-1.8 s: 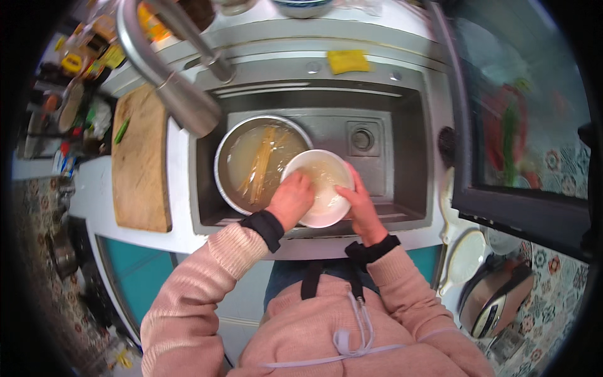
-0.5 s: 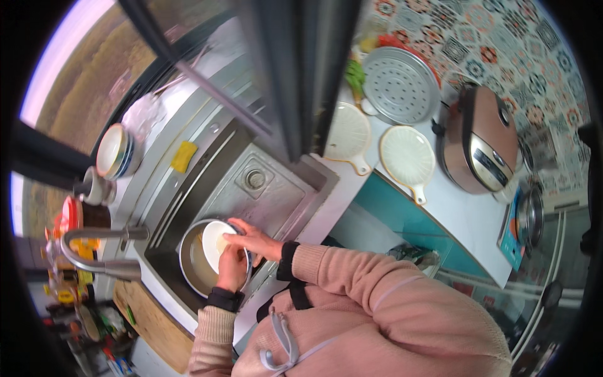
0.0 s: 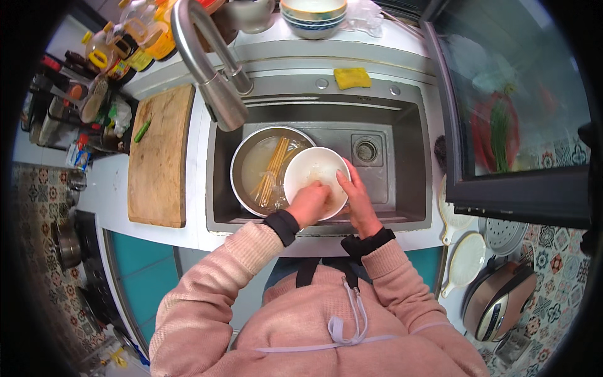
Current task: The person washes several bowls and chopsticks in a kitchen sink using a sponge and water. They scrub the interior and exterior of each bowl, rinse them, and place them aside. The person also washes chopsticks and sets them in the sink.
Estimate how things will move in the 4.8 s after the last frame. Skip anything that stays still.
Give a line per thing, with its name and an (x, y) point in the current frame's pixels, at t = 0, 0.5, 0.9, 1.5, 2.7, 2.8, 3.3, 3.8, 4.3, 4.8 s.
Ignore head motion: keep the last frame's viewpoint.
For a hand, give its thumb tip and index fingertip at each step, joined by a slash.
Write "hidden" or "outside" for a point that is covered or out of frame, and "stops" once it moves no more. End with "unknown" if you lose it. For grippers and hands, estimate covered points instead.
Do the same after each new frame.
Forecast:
white bowl with blue pattern: (318, 183) (326, 176) (357, 161) (265, 161) (303, 166) (304, 170) (313, 179) (321, 186) (332, 176) (333, 183)
brown loofah sponge: hidden hidden hidden (245, 198) (317, 178) (320, 177) (335, 169) (343, 174) (329, 180) (316, 186)
left hand: (325, 204)/(326, 198) (329, 189)/(327, 186) (347, 205)/(349, 201) (246, 200)/(246, 195) (314, 186)/(315, 182) (324, 187)/(327, 179) (330, 165)/(329, 163) (342, 172)/(341, 168) (330, 200)/(329, 195) (310, 204)/(317, 194)
right hand: (339, 173)/(339, 160) (341, 167)/(347, 152) (356, 179)/(363, 147) (263, 155)/(279, 137) (322, 170)/(325, 149) (325, 168)/(329, 152) (344, 167)/(333, 162) (352, 169)/(340, 163) (358, 166)/(351, 156) (356, 175)/(351, 166)

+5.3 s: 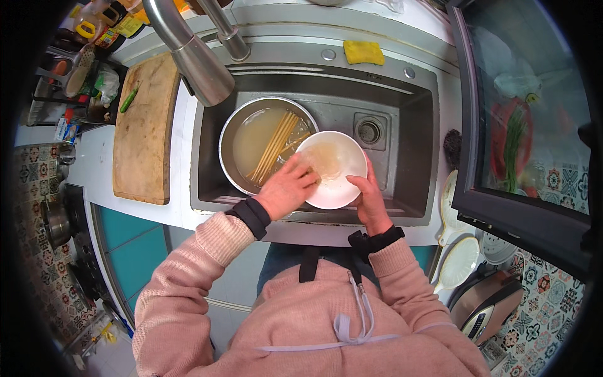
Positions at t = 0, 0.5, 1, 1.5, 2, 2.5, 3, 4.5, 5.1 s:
white bowl with blue pattern: (331, 170) (326, 169) (326, 167) (323, 160) (316, 163) (314, 168) (307, 175) (306, 164) (309, 170)
brown loofah sponge: (318, 165) (309, 163) (309, 157) (309, 151) (324, 182) (318, 192) stops
left hand: (301, 193)/(316, 182) (315, 193)/(321, 180) (317, 184)/(320, 179) (313, 176)/(321, 165) (313, 189)/(323, 175) (286, 141)/(292, 123) (300, 145)/(292, 134) (284, 148)/(276, 138) (287, 157)/(281, 131)
right hand: (351, 178)/(355, 151) (345, 179)/(353, 149) (345, 179)/(353, 150) (343, 172)/(349, 143) (338, 172)/(344, 142) (341, 172)/(340, 140) (334, 178)/(333, 141) (331, 187)/(340, 135) (338, 191)/(340, 144)

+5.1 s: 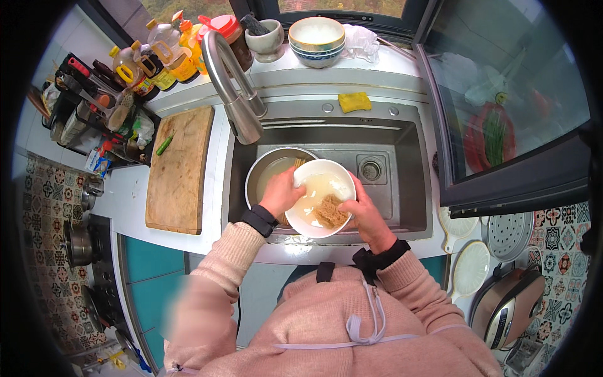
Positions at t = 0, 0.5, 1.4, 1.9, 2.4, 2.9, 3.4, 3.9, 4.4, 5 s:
white bowl with blue pattern: (320, 198) (322, 199) (323, 202) (331, 198) (331, 196) (334, 190) (332, 188) (336, 186) (336, 191) (336, 194)
brown loofah sponge: (330, 211) (330, 211) (330, 211) (330, 211) (330, 211) (330, 211) (330, 211) (330, 211) (330, 211) (347, 188)
left hand: (303, 191)/(296, 172) (309, 179)/(302, 172) (310, 183)/(298, 181) (306, 193)/(302, 182) (309, 181)/(304, 180) (314, 199)/(321, 184) (324, 204)/(322, 192) (327, 208)/(325, 200) (331, 203)/(328, 196) (336, 202)/(338, 191)
right hand: (343, 207)/(342, 174) (346, 206)/(344, 173) (347, 209)/(342, 175) (351, 207)/(352, 173) (352, 202)/(352, 170) (353, 205)/(356, 169) (354, 202)/(355, 164) (357, 200)/(357, 166) (357, 203)/(358, 170) (357, 205)/(355, 175)

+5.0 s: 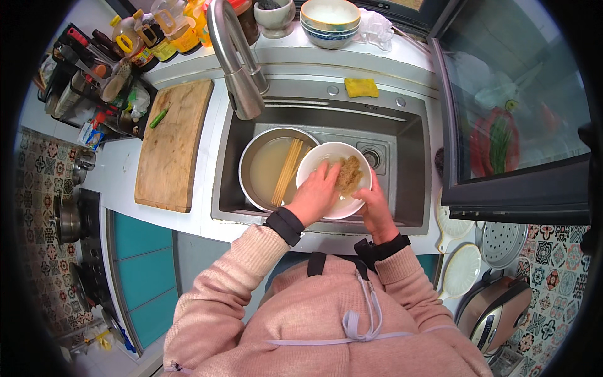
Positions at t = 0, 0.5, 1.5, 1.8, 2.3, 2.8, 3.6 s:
white bowl with blue pattern: (334, 180) (336, 183) (332, 183) (334, 184) (343, 183) (349, 185) (348, 187)
brown loofah sponge: (348, 175) (351, 191) (323, 180) (326, 181) (331, 185) (331, 193) (330, 192)
left hand: (334, 188)/(337, 177) (347, 203)/(355, 195) (347, 194)/(350, 178) (347, 197)/(353, 181) (354, 202)/(366, 186) (352, 215)/(365, 209) (352, 212)/(369, 208)
right hand: (356, 194)/(356, 163) (358, 197)/(359, 165) (355, 197)/(356, 161) (356, 191)/(358, 164) (375, 175)/(363, 167) stops

